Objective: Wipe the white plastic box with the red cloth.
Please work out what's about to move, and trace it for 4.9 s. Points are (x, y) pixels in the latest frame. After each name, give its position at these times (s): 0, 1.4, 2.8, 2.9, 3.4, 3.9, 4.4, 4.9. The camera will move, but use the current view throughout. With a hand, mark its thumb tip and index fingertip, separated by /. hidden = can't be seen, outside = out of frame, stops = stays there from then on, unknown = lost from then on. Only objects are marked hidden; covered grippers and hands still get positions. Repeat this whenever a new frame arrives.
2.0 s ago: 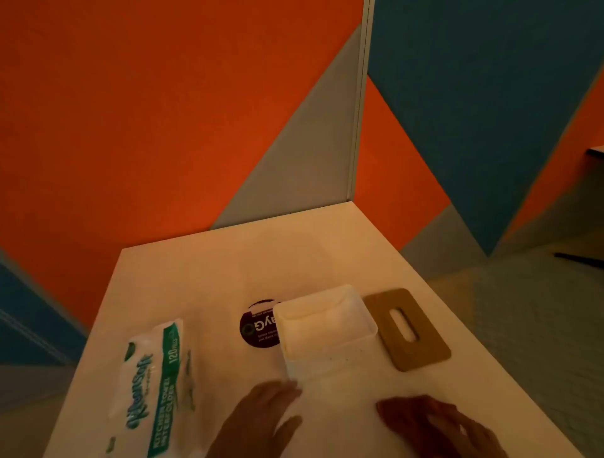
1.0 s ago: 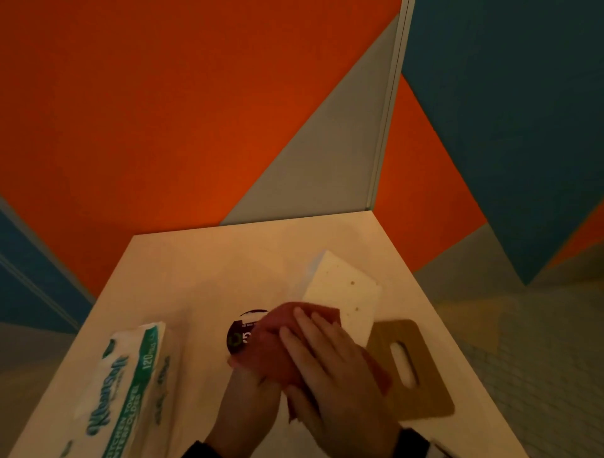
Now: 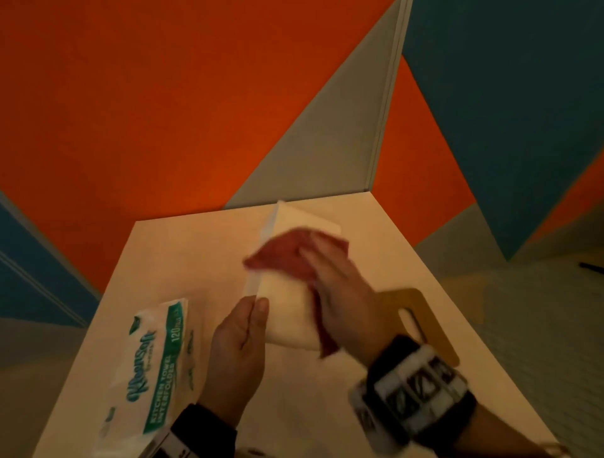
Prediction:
white plastic box: (294, 279) (275, 267) (289, 323) (289, 312) (261, 281) (239, 285) (272, 291) (308, 315)
red cloth: (297, 260) (288, 330) (320, 305) (319, 300) (292, 292) (274, 287) (331, 314) (348, 314)
left hand: (266, 304)/(279, 314) (251, 291)/(273, 297) (288, 283)/(305, 281) (294, 290)/(310, 279) (285, 327)/(297, 338) (279, 335)/(287, 338) (283, 333)/(293, 307) (292, 322)/(299, 281)
right hand: (310, 280)/(299, 250) (284, 359)/(263, 316) (325, 318)/(319, 286) (329, 317)/(322, 281) (290, 328)/(259, 297) (260, 316)/(243, 289) (325, 274)/(310, 260) (361, 319)/(350, 283)

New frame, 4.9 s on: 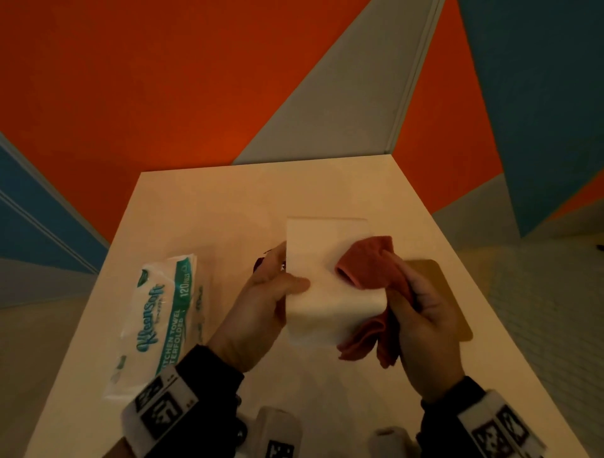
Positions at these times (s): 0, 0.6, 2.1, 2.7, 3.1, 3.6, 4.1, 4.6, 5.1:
white plastic box: (328, 281) (312, 283) (336, 327) (313, 293) (303, 271) (298, 280) (296, 270) (303, 284) (283, 254)
red cloth: (375, 283) (328, 255) (359, 275) (323, 259) (293, 266) (294, 214) (282, 261) (306, 243) (289, 301)
left hand: (311, 288)/(320, 244) (302, 259)/(326, 248) (330, 358)/(354, 295) (311, 313)/(334, 268) (304, 301)/(310, 262) (295, 292)/(301, 263) (295, 300)/(290, 255) (298, 319)/(305, 280) (277, 299)/(286, 259)
right hand: (389, 291)/(379, 250) (333, 250)/(318, 230) (346, 264)/(345, 257) (327, 270)/(324, 235) (294, 279)/(284, 239) (265, 234)/(265, 192) (283, 295)/(277, 263) (300, 272)/(304, 222) (297, 336)/(287, 286)

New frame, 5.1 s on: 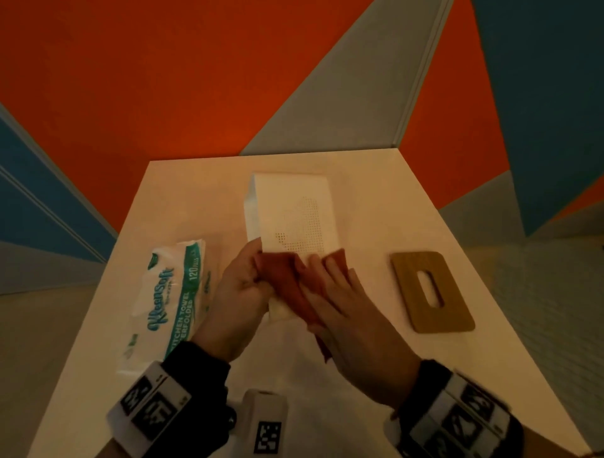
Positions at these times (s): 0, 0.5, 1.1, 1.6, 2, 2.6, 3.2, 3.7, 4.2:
white plastic box: (293, 236) (307, 256) (322, 323) (333, 319) (308, 260) (303, 218) (289, 266) (319, 254) (331, 268)
red cloth: (297, 281) (318, 239) (335, 230) (315, 244) (330, 285) (328, 283) (300, 242) (372, 279) (371, 273)
left hand: (286, 279)/(296, 240) (306, 277)/(318, 241) (333, 262)/(348, 253) (322, 260)/(341, 241) (291, 231)/(310, 222) (308, 219)/(315, 200) (328, 297)/(335, 307) (333, 291)/(350, 285) (298, 211)/(331, 217)
right hand: (305, 315)/(296, 268) (321, 282)/(323, 223) (345, 246)/(325, 228) (323, 255)/(313, 221) (312, 326)/(304, 277) (308, 314)/(313, 262) (306, 222)/(280, 206) (373, 224)/(349, 222) (379, 246)/(370, 226)

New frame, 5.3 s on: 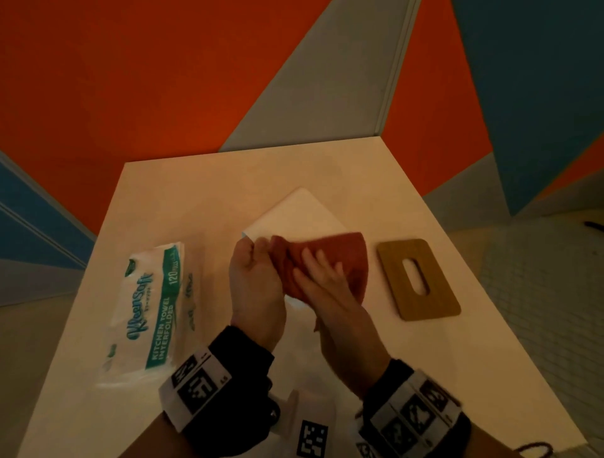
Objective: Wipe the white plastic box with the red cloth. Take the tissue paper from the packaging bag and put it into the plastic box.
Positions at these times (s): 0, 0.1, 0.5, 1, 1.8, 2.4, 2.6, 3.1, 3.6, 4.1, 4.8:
white plastic box: (302, 236) (301, 233) (300, 241) (301, 246) (244, 285) (280, 284) (296, 288) (311, 273) (325, 277) (334, 251) (315, 256)
red cloth: (326, 264) (318, 256) (323, 268) (351, 300) (271, 286) (276, 215) (332, 237) (361, 265) (356, 232) (460, 254) (447, 348)
left hand: (272, 248)/(279, 245) (272, 240)/(285, 238) (296, 241)/(312, 257) (289, 261)/(311, 260) (246, 315)/(268, 318) (270, 303)/(280, 309) (275, 308)/(273, 327) (298, 262)/(312, 255) (314, 271)/(325, 251) (296, 257)/(314, 249) (296, 268)/(304, 254)
right hand: (319, 304)/(295, 262) (326, 291)/(312, 247) (316, 305)/(306, 259) (358, 291)/(355, 253) (265, 290)/(245, 261) (280, 207)/(263, 196) (310, 210)/(300, 224) (369, 215)/(357, 212) (360, 242)/(360, 207) (491, 225)/(479, 212) (420, 377)/(425, 335)

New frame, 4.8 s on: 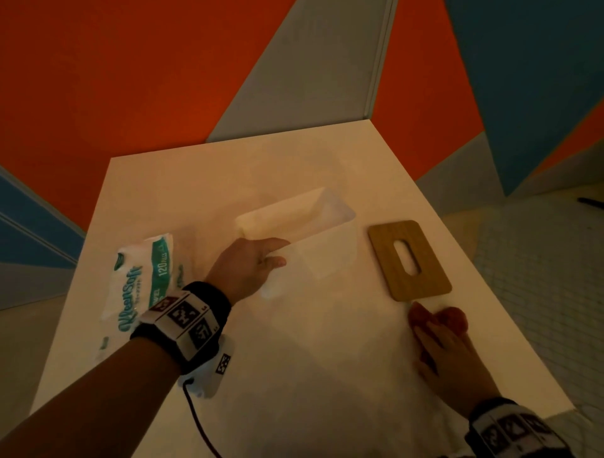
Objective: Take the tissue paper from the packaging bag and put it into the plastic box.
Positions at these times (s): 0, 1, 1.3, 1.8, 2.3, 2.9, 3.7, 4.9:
white plastic box: (302, 241) (330, 251) (335, 253) stops
red cloth: (439, 326) (417, 324) stops
plastic tissue packaging bag: (140, 288) (140, 288) (140, 288) (140, 288) (140, 288) (132, 303) (91, 308) (120, 304)
left hand: (283, 253)/(292, 239) (314, 278)/(321, 266) (296, 277)/(286, 255) (265, 297)/(262, 279) (132, 323)/(132, 302) (141, 337)/(152, 309) (90, 316)/(43, 282) (89, 322)/(101, 308)
right hand: (412, 354)/(416, 314) (384, 252)/(380, 252) (384, 255)/(372, 243) (379, 245)/(383, 236) (203, 294)/(203, 288) (177, 291)/(175, 292) (38, 275)/(40, 265) (144, 321)/(140, 309)

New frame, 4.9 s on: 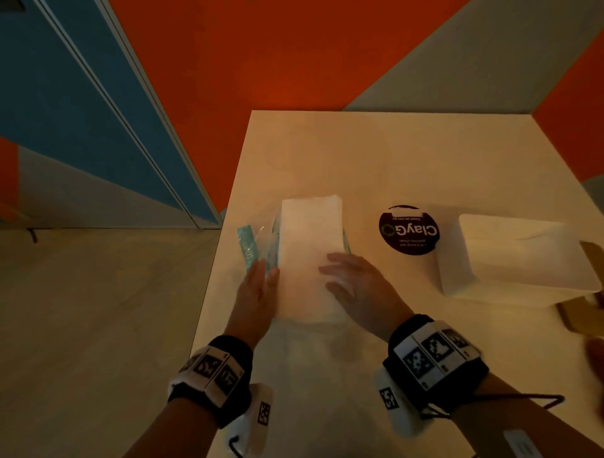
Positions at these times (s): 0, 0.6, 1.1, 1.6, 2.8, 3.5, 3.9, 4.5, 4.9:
plastic tissue packaging bag: (260, 253) (240, 265) stops
stack of white tissue paper: (311, 257) (311, 256) (313, 256) (313, 252) (400, 225) (540, 242) (540, 253) (544, 261) (519, 256)
left hand: (275, 266)/(276, 255) (292, 249)/(279, 223) (297, 246)/(303, 231) (291, 237)/(271, 212) (329, 218)/(341, 199) (496, 224)/(475, 203) (489, 243)/(495, 211) (510, 248)/(499, 238) (476, 228)/(473, 220)
right hand: (328, 280)/(318, 266) (324, 243)/(339, 217) (320, 245)/(341, 199) (327, 229)/(332, 219) (490, 209)/(476, 191) (596, 241)/(599, 205) (582, 249)/(576, 199) (568, 262)/(549, 258) (541, 241)/(526, 234)

